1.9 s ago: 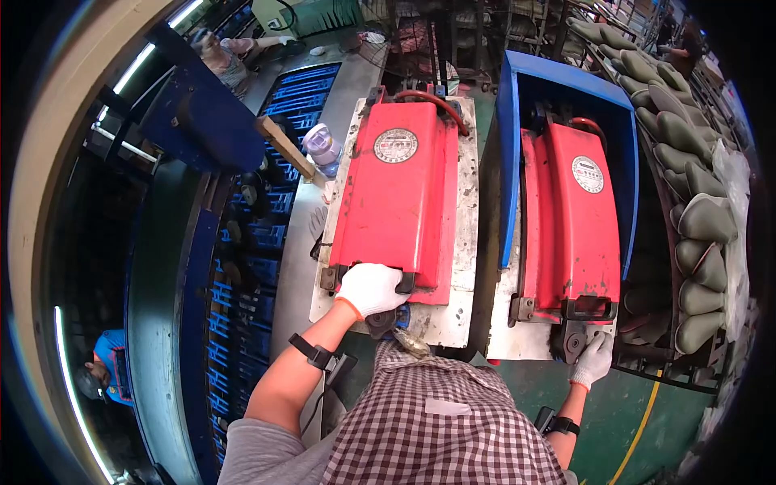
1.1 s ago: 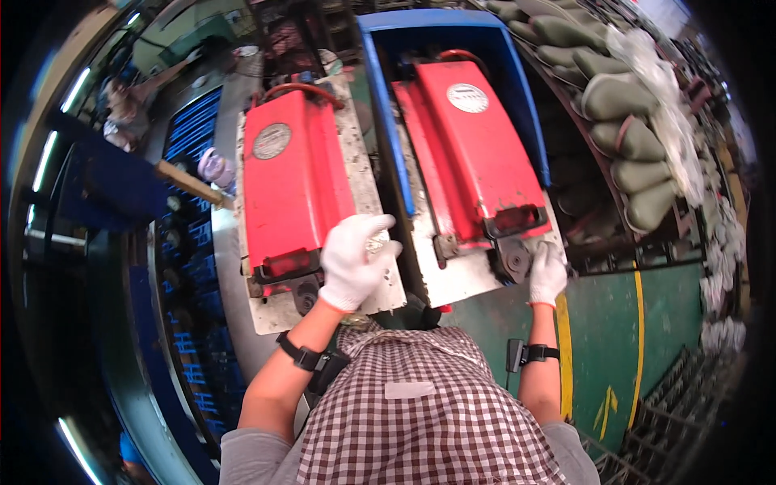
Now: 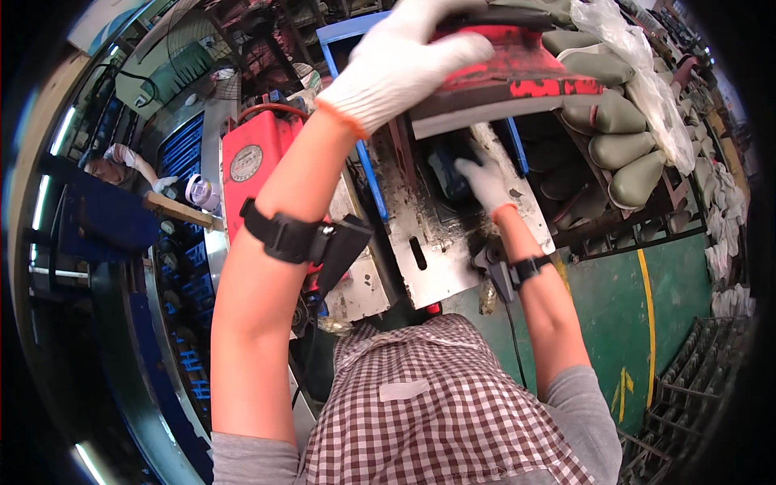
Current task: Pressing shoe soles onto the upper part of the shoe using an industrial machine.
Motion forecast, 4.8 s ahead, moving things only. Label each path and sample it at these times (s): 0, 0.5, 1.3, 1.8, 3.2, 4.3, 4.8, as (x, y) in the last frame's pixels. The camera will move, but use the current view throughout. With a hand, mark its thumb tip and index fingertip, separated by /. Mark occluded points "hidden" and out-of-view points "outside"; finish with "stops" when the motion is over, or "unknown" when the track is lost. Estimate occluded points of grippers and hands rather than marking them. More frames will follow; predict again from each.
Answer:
red press lid with white dial: (503, 70) (396, 45) stops
black shoe on green last: (450, 173) (377, 273) (358, 302) (359, 309) (339, 288) (229, 367) (196, 353)
left hand: (474, 42)/(463, 12) (335, 248)/(327, 203) (316, 286)/(295, 246) (304, 286)/(293, 260) (252, 244)/(264, 237) (222, 366)/(222, 366) (201, 354)/(193, 366)
right hand: (459, 167)/(471, 145) (441, 290)/(407, 273) (422, 305)/(385, 295) (428, 309)/(392, 302) (399, 254)/(351, 288) (331, 324)/(308, 309) (347, 322)/(322, 309)

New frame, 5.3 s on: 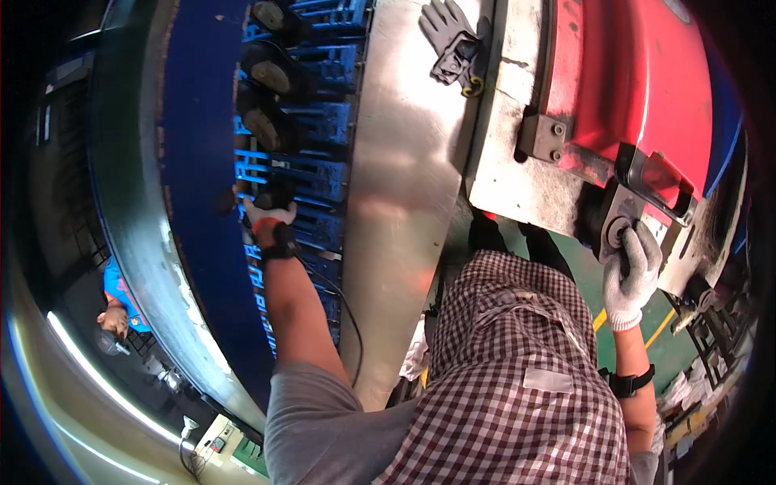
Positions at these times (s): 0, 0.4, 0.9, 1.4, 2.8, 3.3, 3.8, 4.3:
black shoe on green last: (272, 198) (317, 233) (697, 227) (743, 196) hidden hidden hidden hidden
left hand: (242, 197)/(259, 191) (306, 252)/(312, 234) (665, 342)/(637, 203) unknown
right hand: (622, 254)/(628, 229) (615, 250)/(623, 226) (663, 330)/(692, 234) (727, 210)/(743, 195) (672, 316)/(666, 302) (711, 280)/(711, 275) (711, 279)/(712, 274) (710, 280)/(708, 282)

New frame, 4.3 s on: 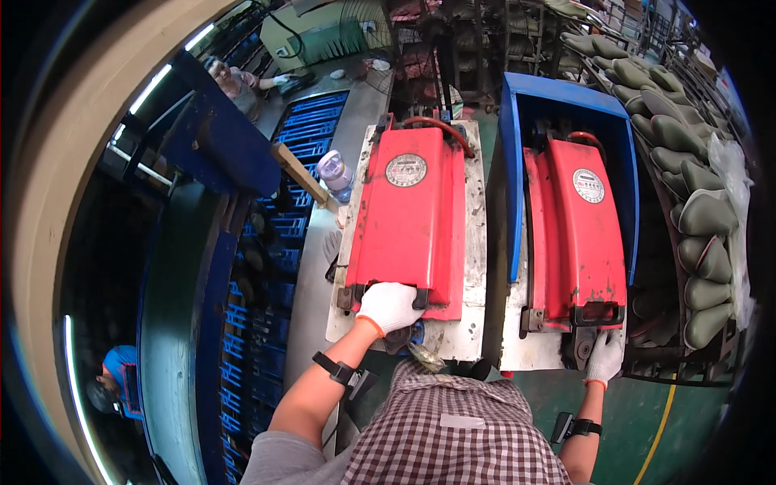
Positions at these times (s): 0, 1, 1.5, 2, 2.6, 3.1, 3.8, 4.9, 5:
left hand: (423, 311)/(407, 302) (418, 311)/(402, 306) (428, 313)/(408, 307) (424, 311)/(408, 307) (424, 312)/(408, 307) (424, 312)/(406, 305) (435, 321)/(404, 309) (394, 262)/(389, 228) (383, 250)/(379, 206)
right hand: (606, 331)/(609, 334) (602, 330)/(604, 336) (605, 329)/(608, 334) (606, 330)/(609, 332) (607, 328)/(609, 330) (606, 331)/(610, 331) (563, 321)/(559, 320) (390, 307)/(399, 298) (392, 287)/(405, 273)

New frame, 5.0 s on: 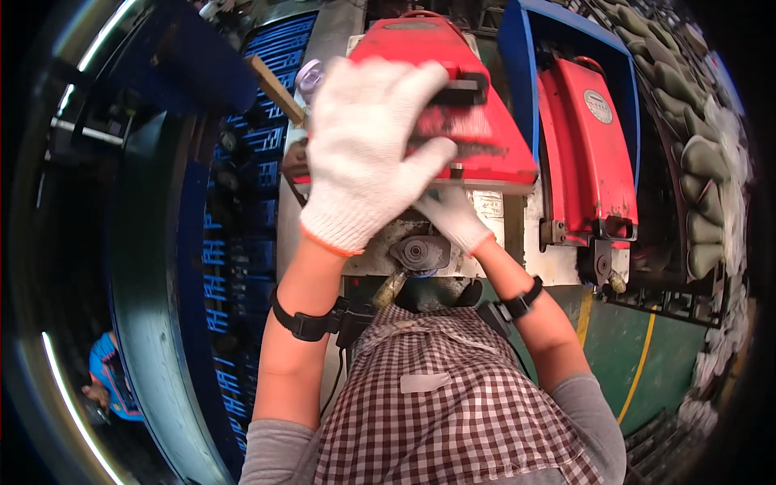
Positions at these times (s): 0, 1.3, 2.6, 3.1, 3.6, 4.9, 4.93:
red press lid with gray dial: (424, 103) (404, 46) (404, 46) hidden hidden (431, 56) (432, 56)
black shoe on green last: hidden (495, 278) (235, 261) (228, 259) (228, 259) hidden hidden
black shoe on green last: hidden hidden hidden (236, 329) (247, 333) (415, 136) (415, 137)
left hand: (437, 139)/(446, 78) (493, 249)/(478, 200) (236, 255)/(235, 260) (232, 317)/(225, 336) (237, 342)/(245, 334) outside outside
right hand: (407, 199)/(416, 184) (528, 280)/(491, 268) (402, 252)/(400, 241) (403, 256)/(398, 245) (403, 253)/(405, 248) (400, 158)/(425, 126) (408, 157)/(434, 127)

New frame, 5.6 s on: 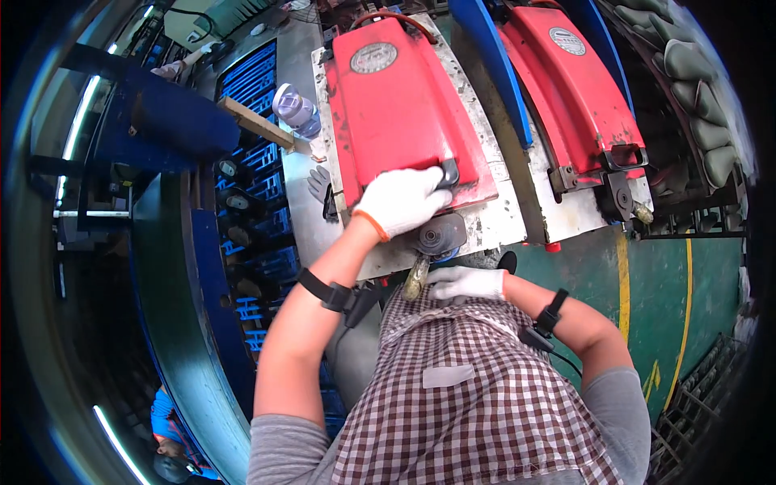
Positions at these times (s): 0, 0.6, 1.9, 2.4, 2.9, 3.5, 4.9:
red press lid with white dial: (572, 91) (572, 91) (617, 57) (589, 9) stops
black shoe on green last: hidden hidden (560, 119) (530, 169) (496, 234) (359, 280) (264, 326)
left hand: (448, 195)/(427, 189) (455, 198)/(433, 196) (672, 55)/(669, 31) (514, 84)/(495, 78) (520, 196)/(482, 149) (326, 303)/(336, 274) (271, 373)/(279, 364)
right hand: (434, 292)/(425, 286) (530, 231)/(516, 230) (573, 129)/(586, 101) (613, 184)/(584, 171) (568, 226)/(522, 219) (399, 287)/(378, 255) (452, 253)/(429, 248)

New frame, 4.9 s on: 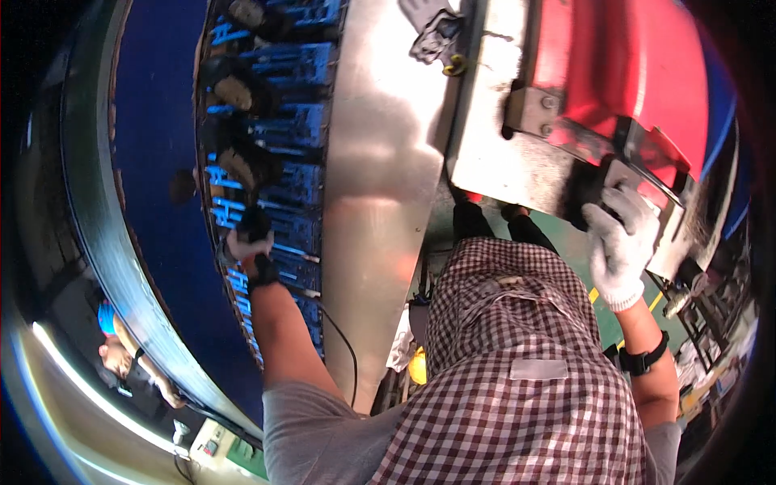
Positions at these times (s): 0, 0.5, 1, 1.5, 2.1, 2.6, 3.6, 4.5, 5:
red press lid with white dial: hidden hidden hidden hidden (747, 182) (705, 129) (732, 163) stops
black shoe on green last: (252, 226) (363, 243) hidden hidden hidden hidden hidden hidden hidden
left hand: (236, 224)/(248, 212) (361, 307)/(367, 232) (716, 297)/(737, 170) unknown
right hand: (601, 228)/(593, 210) (595, 238)/(596, 223) (721, 265)/(731, 214) (721, 188)/(737, 173) (710, 283)/(710, 275) (673, 314)/(663, 292) (707, 277)/(705, 274) stops

